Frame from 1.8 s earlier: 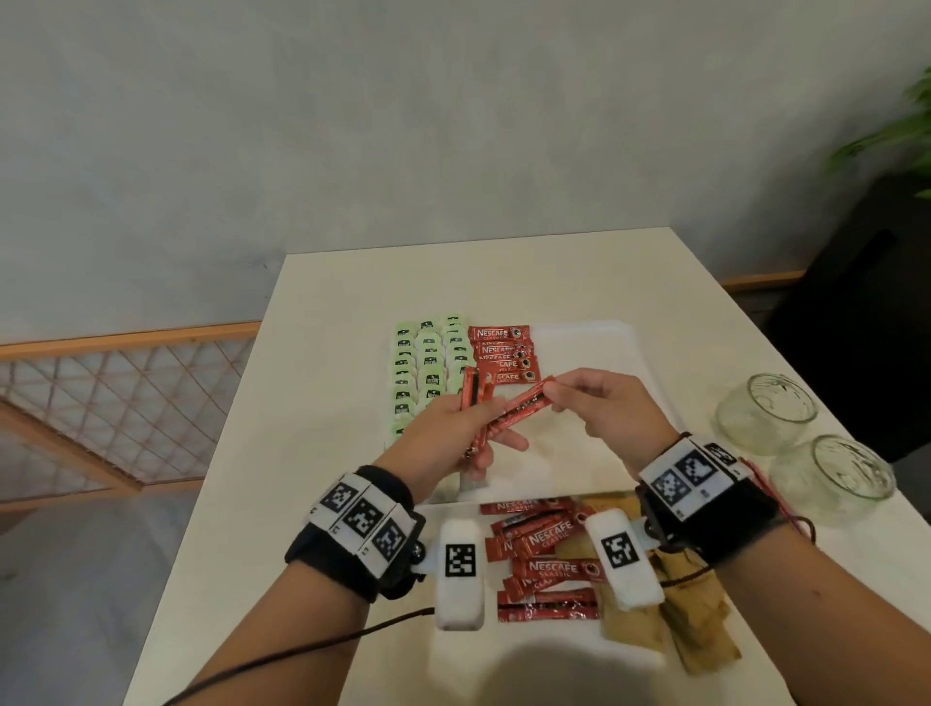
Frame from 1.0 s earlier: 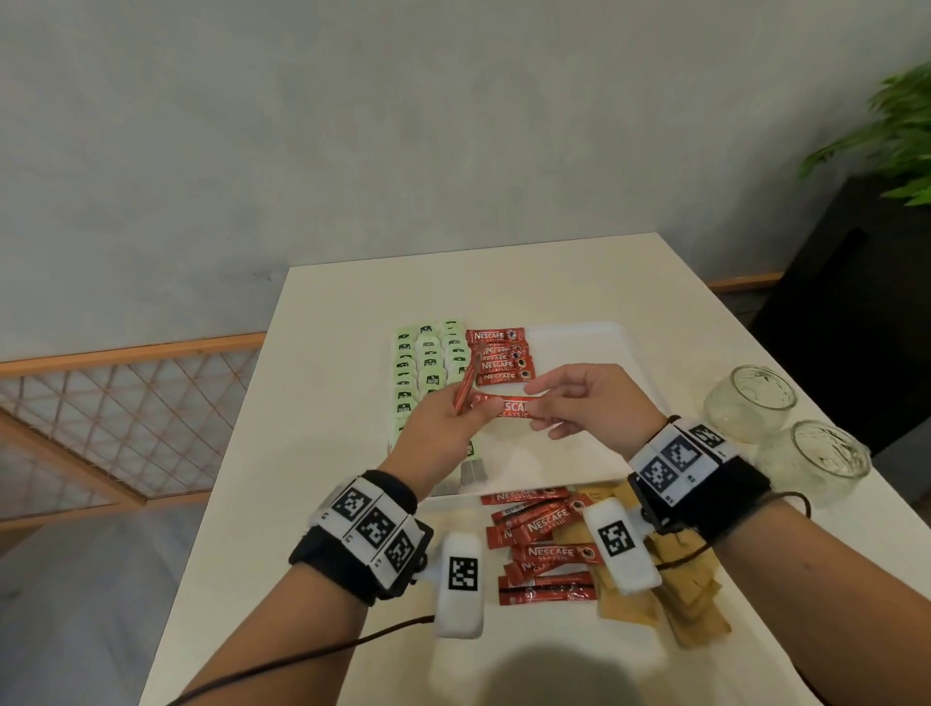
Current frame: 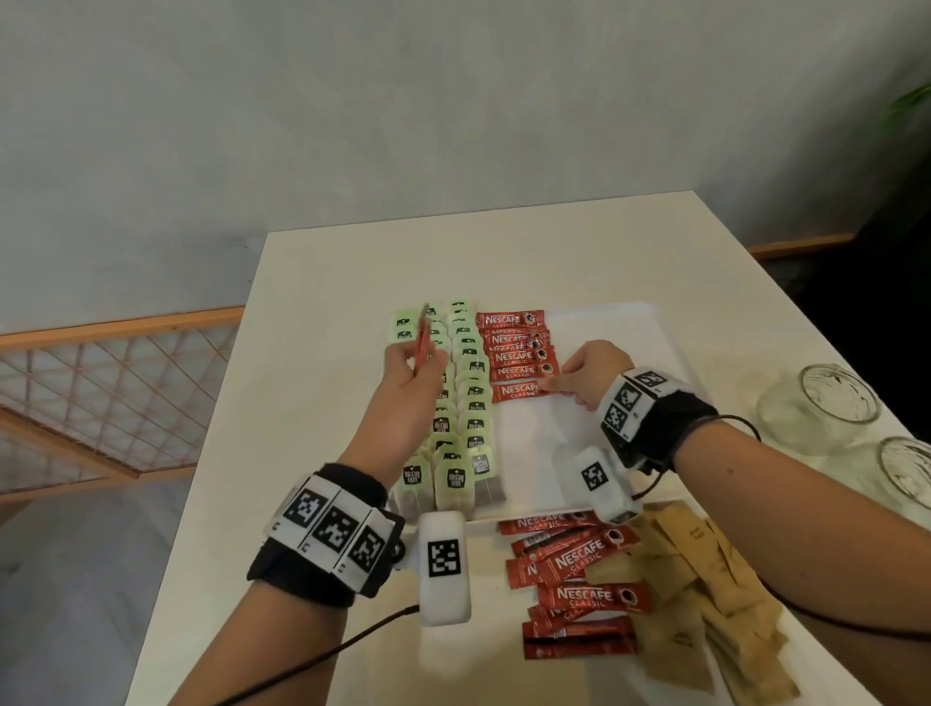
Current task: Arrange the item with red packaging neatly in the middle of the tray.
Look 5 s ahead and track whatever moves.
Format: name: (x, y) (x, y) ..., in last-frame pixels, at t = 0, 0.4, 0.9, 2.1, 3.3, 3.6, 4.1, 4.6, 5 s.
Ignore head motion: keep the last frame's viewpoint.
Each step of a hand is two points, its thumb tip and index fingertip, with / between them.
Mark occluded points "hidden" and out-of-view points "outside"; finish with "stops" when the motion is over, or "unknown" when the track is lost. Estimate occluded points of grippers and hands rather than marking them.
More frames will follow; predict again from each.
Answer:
red Nescafe sachet: (423, 341) (436, 357) (518, 415) (545, 410) hidden hidden (529, 394) stops
red Nescafe sachet: hidden hidden hidden (465, 377) (523, 404) (523, 412) (559, 441) (530, 408) (535, 415)
left hand: (438, 344)/(434, 347) (448, 364)/(469, 386) (557, 435)/(545, 450) (483, 380)/(474, 382) (529, 435)/(519, 402) (518, 419)/(525, 403) (458, 376)/(468, 366) (463, 387)/(470, 380) (548, 517)/(550, 503)
right hand: (535, 381)/(558, 387) (531, 367)/(563, 380) (536, 393)/(534, 405) (581, 406)/(584, 410) (552, 389)/(548, 396) (542, 410)/(540, 410) (589, 425)/(594, 429) (556, 401)/(574, 391) (583, 532)/(591, 525)

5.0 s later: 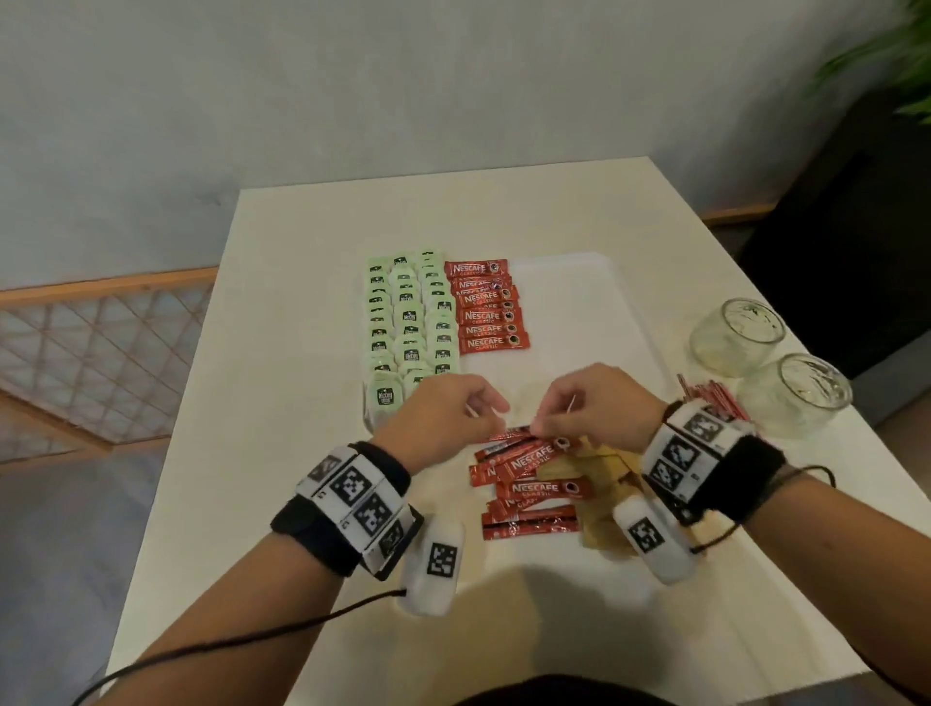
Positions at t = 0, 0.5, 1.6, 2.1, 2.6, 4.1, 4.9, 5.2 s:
red Nescafe sachet: hidden hidden (513, 433) (520, 406) (534, 391) (554, 424) (525, 364) (509, 365)
left hand: (503, 421)/(505, 411) (528, 469)/(516, 440) (495, 459)/(483, 462) (513, 418)/(494, 441) (530, 398)/(521, 409) (484, 476)/(464, 467) (497, 346)/(489, 355) (437, 318)/(444, 329)
right hand: (533, 432)/(540, 427) (546, 515)/(556, 499) (568, 507)/(581, 497) (570, 459)/(581, 453) (559, 348)/(552, 380) (568, 404)/(563, 423) (536, 354)/(544, 358) (540, 358)/(539, 357)

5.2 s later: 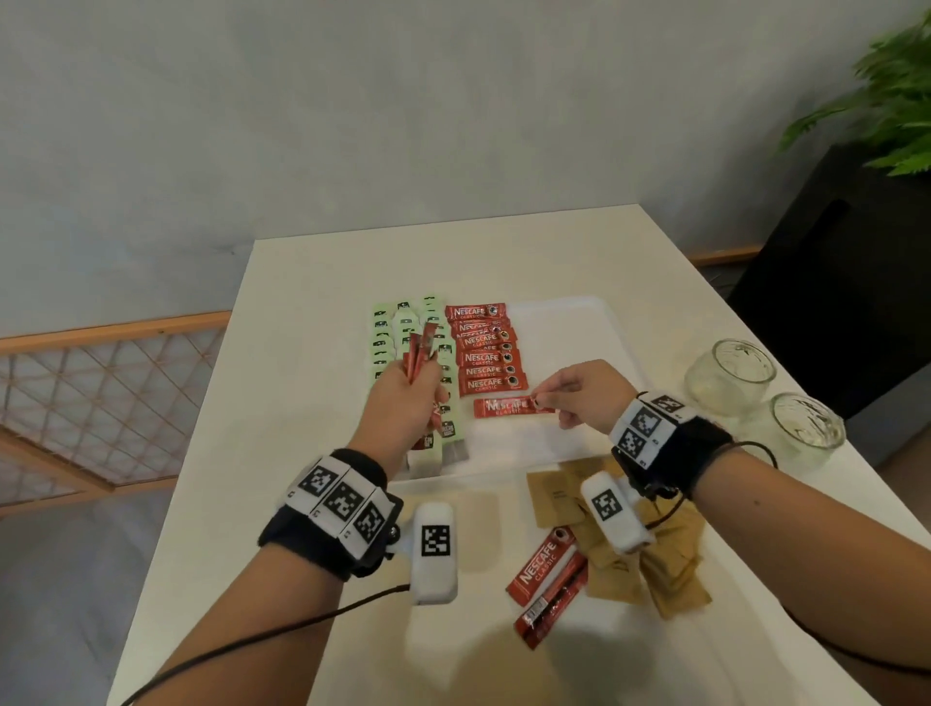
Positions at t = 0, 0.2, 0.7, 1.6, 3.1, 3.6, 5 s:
red Nescafe sachet: (508, 406) (502, 408) (495, 392) hidden (492, 388) stops
red Nescafe sachet: (426, 346) (412, 347) (423, 359) (519, 398) (499, 403) hidden (496, 397)
red Nescafe sachet: hidden hidden hidden hidden (447, 385) (492, 401) (499, 411)
left hand: (437, 363)/(443, 373) (423, 355)/(435, 360) (445, 360)/(446, 375) (506, 397)/(504, 403) (450, 380)/(444, 400) (491, 420)/(479, 414) (429, 389)/(438, 401)
right hand: (537, 399)/(537, 398) (526, 404)/(534, 394) (514, 373)/(539, 369) (516, 402)/(515, 397) (522, 387)/(544, 381) (521, 380)/(524, 391) (522, 400)/(542, 390)

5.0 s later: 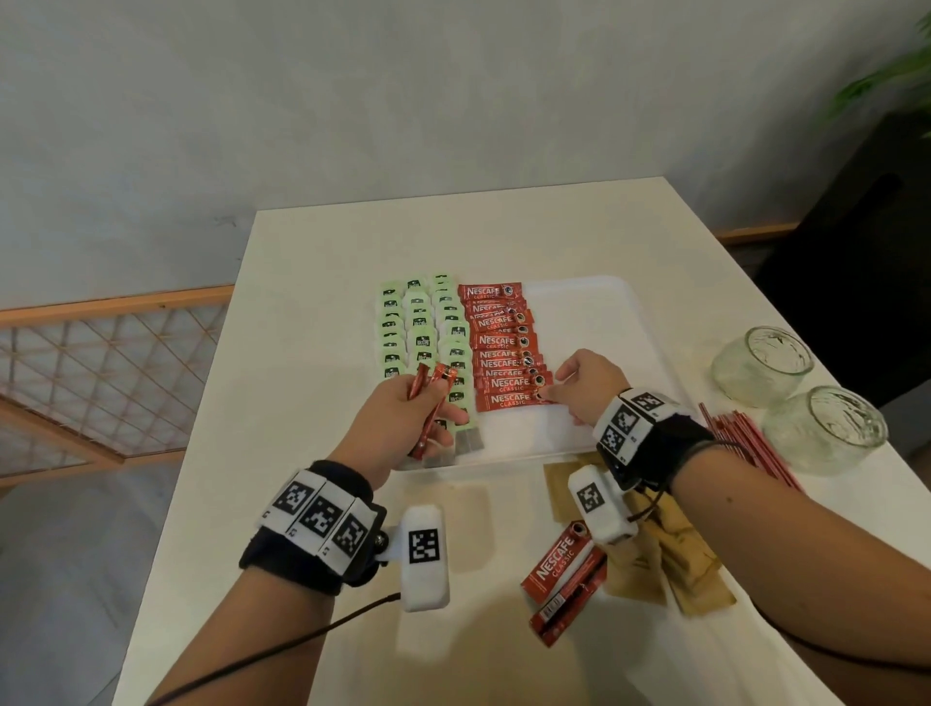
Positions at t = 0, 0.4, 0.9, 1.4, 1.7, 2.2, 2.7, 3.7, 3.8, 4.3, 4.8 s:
red Nescafe sachet: (436, 396) (511, 400) (523, 393) (523, 421) (520, 427) (524, 431) (518, 412) stops
red Nescafe sachet: (419, 384) (457, 388) (458, 391) (455, 404) (466, 408) (445, 368) (451, 391) (542, 401) (538, 396) (539, 432) (524, 426)
left hand: (444, 376)/(452, 388) (499, 392)/(492, 408) (492, 376)/(496, 414) (501, 409)/(503, 410) (503, 411)/(496, 422) (438, 374)/(439, 381) (445, 388)/(444, 396) (536, 403)/(543, 391) (528, 396)/(536, 385) (452, 348)/(457, 351) (467, 349)/(471, 352)
right hand: (539, 387)/(561, 377) (524, 367)/(525, 383) (549, 389)/(547, 391) (550, 415)/(540, 389) (541, 418)/(538, 411) (556, 421)/(562, 423) (543, 404)/(565, 389) (561, 404)/(555, 404) (571, 396)/(569, 396) (572, 417)/(570, 419) (550, 416)/(569, 399)

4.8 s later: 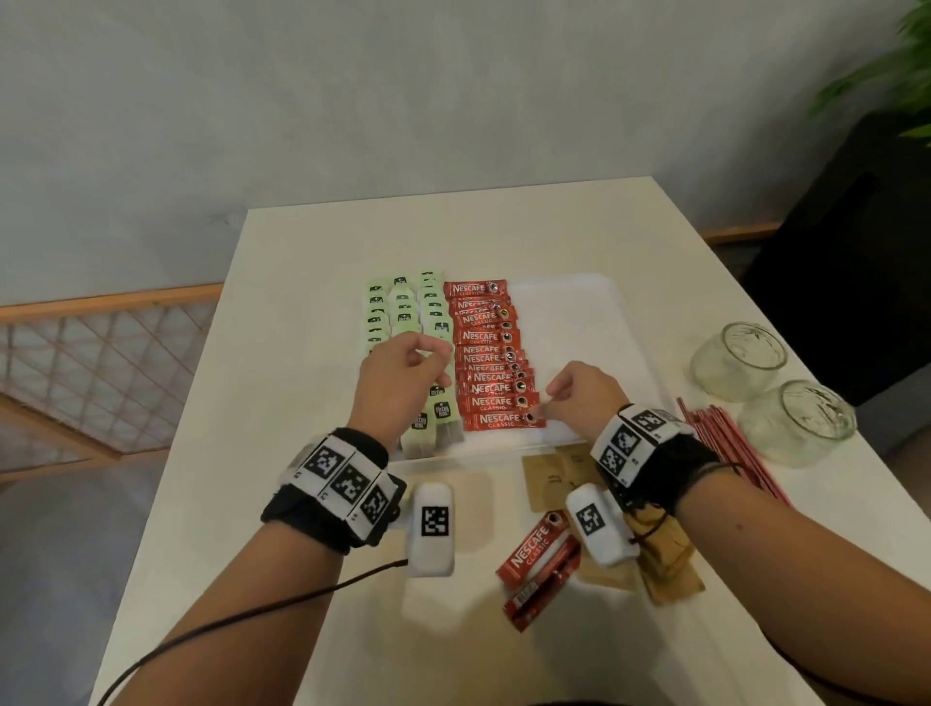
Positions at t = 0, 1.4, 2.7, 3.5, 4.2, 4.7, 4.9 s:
red Nescafe sachet: (543, 590) (525, 505) (509, 416) (503, 428) (505, 429) (505, 429) hidden
red Nescafe sachet: (532, 549) (454, 463) hidden (441, 374) (478, 397) (516, 435) (516, 435)
left hand: (446, 343)/(450, 346) (458, 493)/(463, 476) (466, 359)/(453, 368) (455, 372)/(458, 370) (490, 404)/(485, 392) (479, 406)/(476, 396) (502, 420)/(496, 402)
right hand: (530, 410)/(549, 394) (537, 522)/(530, 496) (545, 397)/(542, 405) (524, 415)/(552, 400) (518, 386)/(518, 391) (542, 423)/(548, 430) (532, 430)/(547, 422)

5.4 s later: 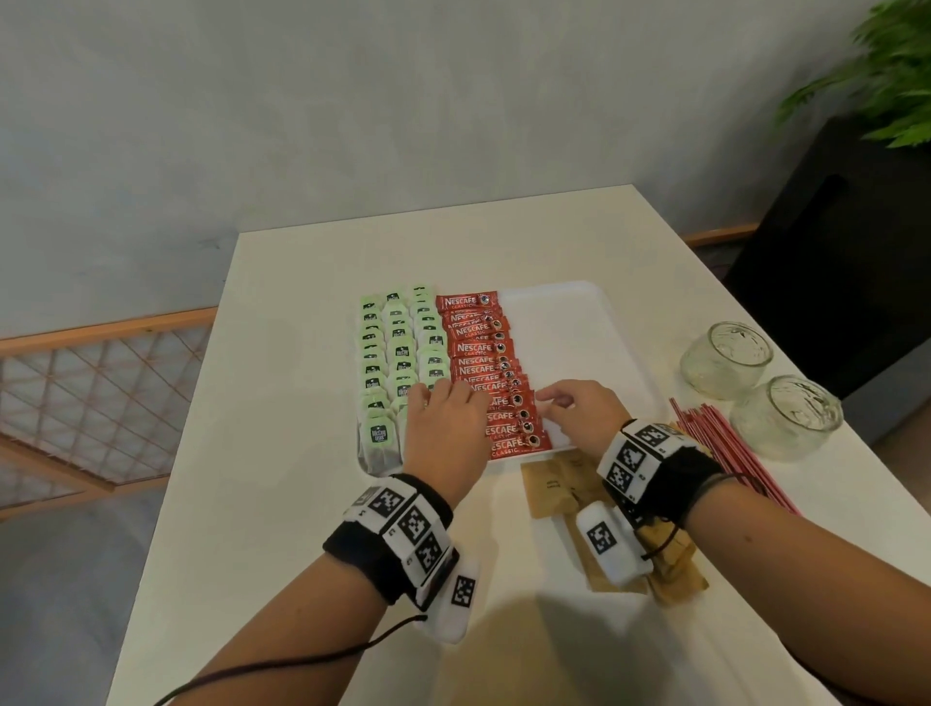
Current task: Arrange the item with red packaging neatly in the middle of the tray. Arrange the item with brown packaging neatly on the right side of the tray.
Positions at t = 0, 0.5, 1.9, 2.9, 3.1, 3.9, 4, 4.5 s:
brown paper packet: hidden hidden (552, 534) (538, 501) (536, 481) (531, 501) (526, 500) (552, 489)
brown paper packet: hidden hidden hidden hidden (634, 510) (615, 486) (614, 488) (585, 502)
left hand: (493, 425)/(488, 392) (508, 428)/(483, 377) (546, 510)/(545, 498) (536, 513)/(527, 503) (516, 476)/(531, 472) (556, 490)/(545, 469) (548, 492)/(551, 467) (616, 543)/(590, 492)
right hand: (539, 402)/(535, 396) (546, 373)/(525, 367) (601, 516)/(578, 499) (591, 472)/(587, 450) (597, 468)/(588, 437) (621, 513)/(633, 475) (619, 510)/(629, 476) (591, 515)/(571, 483)

